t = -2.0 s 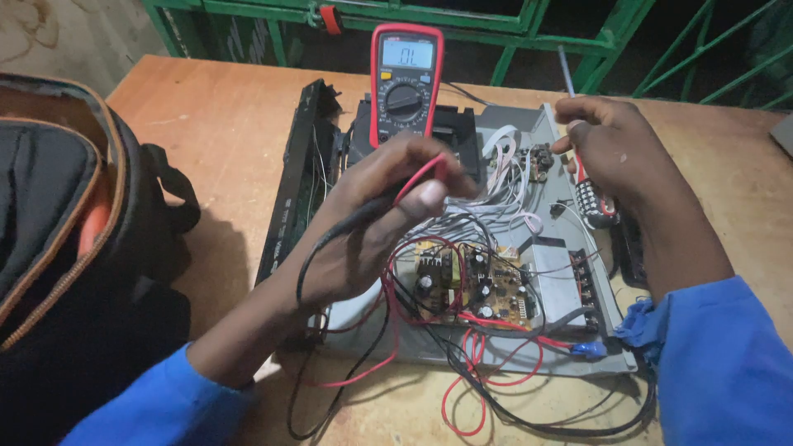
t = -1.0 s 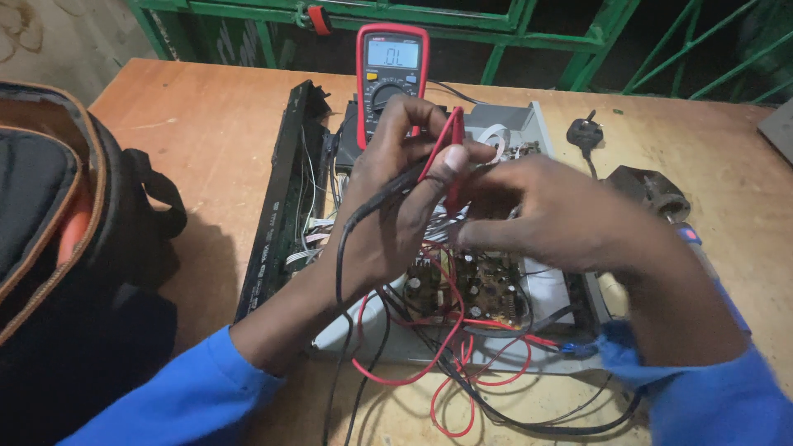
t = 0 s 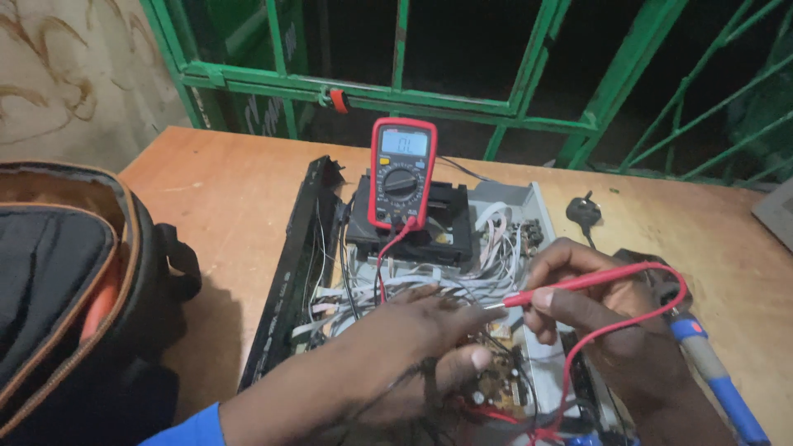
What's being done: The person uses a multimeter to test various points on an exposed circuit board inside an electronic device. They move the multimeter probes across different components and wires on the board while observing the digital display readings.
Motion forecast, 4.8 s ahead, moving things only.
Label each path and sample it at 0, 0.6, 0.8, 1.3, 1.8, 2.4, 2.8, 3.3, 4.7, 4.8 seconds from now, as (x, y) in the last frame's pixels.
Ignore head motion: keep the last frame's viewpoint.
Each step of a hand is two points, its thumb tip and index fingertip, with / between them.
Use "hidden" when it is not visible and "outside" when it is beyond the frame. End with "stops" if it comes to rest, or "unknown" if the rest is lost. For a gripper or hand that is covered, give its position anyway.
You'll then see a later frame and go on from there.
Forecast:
red multimeter probe: (572, 285) (600, 254) (594, 242) (619, 237) (576, 264) (540, 304) (525, 298) (531, 311) (521, 303) (516, 301)
black multimeter probe: (428, 365) (369, 294) (338, 266) (270, 203) (102, 178) (402, 315) (423, 316) (446, 316) stops
left hand: (487, 359)/(513, 316) (438, 290)/(446, 313) (446, 430)/(487, 383) (347, 204)/(359, 227) (212, 197)/(261, 174) (467, 318)/(448, 312) (468, 326)/(454, 310) (489, 318)/(485, 328) (483, 334)/(481, 327) (480, 332)/(477, 326)
right hand: (534, 295)/(529, 294) (563, 244)/(545, 247) (582, 227)/(542, 249) (598, 218)/(566, 243) (538, 257)/(517, 278) (508, 315)/(512, 330) (501, 317)/(501, 326) (510, 325)/(518, 337) (501, 314)/(508, 328) (498, 314)/(510, 330)

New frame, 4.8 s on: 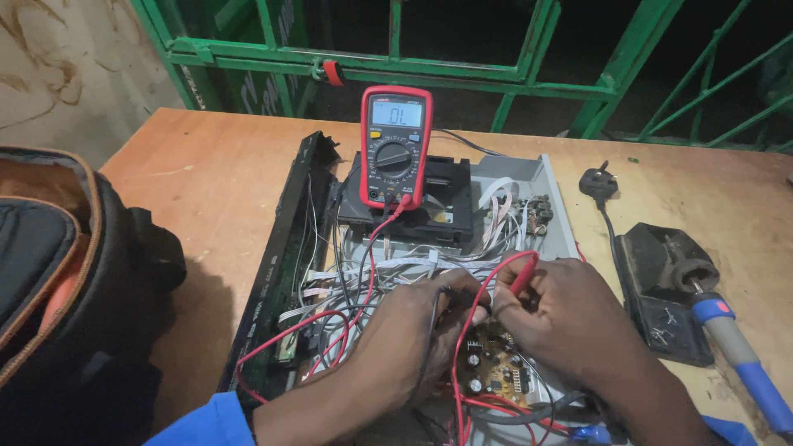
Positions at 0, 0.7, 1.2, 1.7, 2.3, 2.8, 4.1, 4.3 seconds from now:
red multimeter probe: (520, 280) (512, 262) (524, 271) (525, 271) (525, 277) (528, 275) (529, 285) (530, 286)
black multimeter probe: (446, 299) (450, 287) (448, 282) (448, 285) (448, 293) (447, 291) (456, 299) (456, 298)
left hand: (480, 313)/(477, 307) (486, 306)/(496, 301) (475, 304)/(483, 299) (481, 304)/(485, 296) (474, 310)/(476, 317) stops

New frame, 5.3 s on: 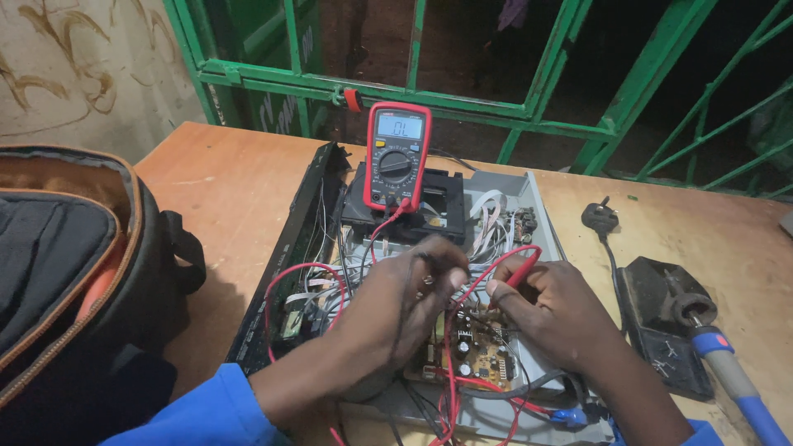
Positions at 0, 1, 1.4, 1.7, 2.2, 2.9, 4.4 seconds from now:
black multimeter probe: (431, 263) (317, 200) (340, 221) (342, 235) (344, 225) (346, 223) (351, 220)
left hand: (457, 271)/(463, 276) (340, 215)/(333, 212) (352, 239)/(354, 235) (354, 249)/(358, 245) (358, 236)/(361, 236) (360, 233)/(358, 240) (352, 233)/(355, 239)

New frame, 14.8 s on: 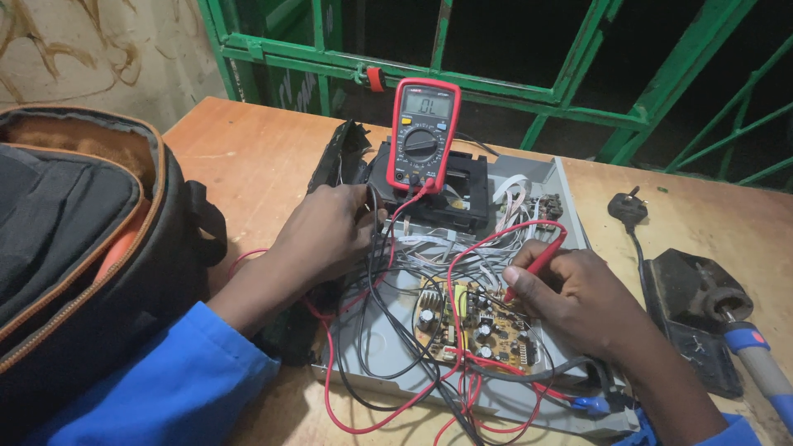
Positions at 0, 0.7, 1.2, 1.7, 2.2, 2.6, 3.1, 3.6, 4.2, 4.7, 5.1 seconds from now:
red multimeter probe: (538, 263) (540, 258) (538, 260) (537, 261) (534, 255) (533, 254) (533, 256) (532, 256) (533, 260) (534, 263) (566, 244)
left hand: (367, 216)/(368, 225) (367, 214)/(367, 223) (366, 215)/(369, 226) (370, 219)/(368, 225) (372, 218)/(367, 225) (373, 224)/(365, 224) (380, 222)/(379, 221) (381, 225)/(381, 223) (374, 224)/(377, 222) stops
right hand: (506, 274)/(506, 293) (514, 267)/(509, 291) (510, 274)/(507, 294) (508, 271)/(500, 294) (499, 264)/(515, 304) (502, 267)/(513, 298) (502, 268)/(521, 303) (506, 270)/(516, 301) (504, 270)/(510, 297) (506, 272)/(509, 291) (541, 255)/(529, 260)

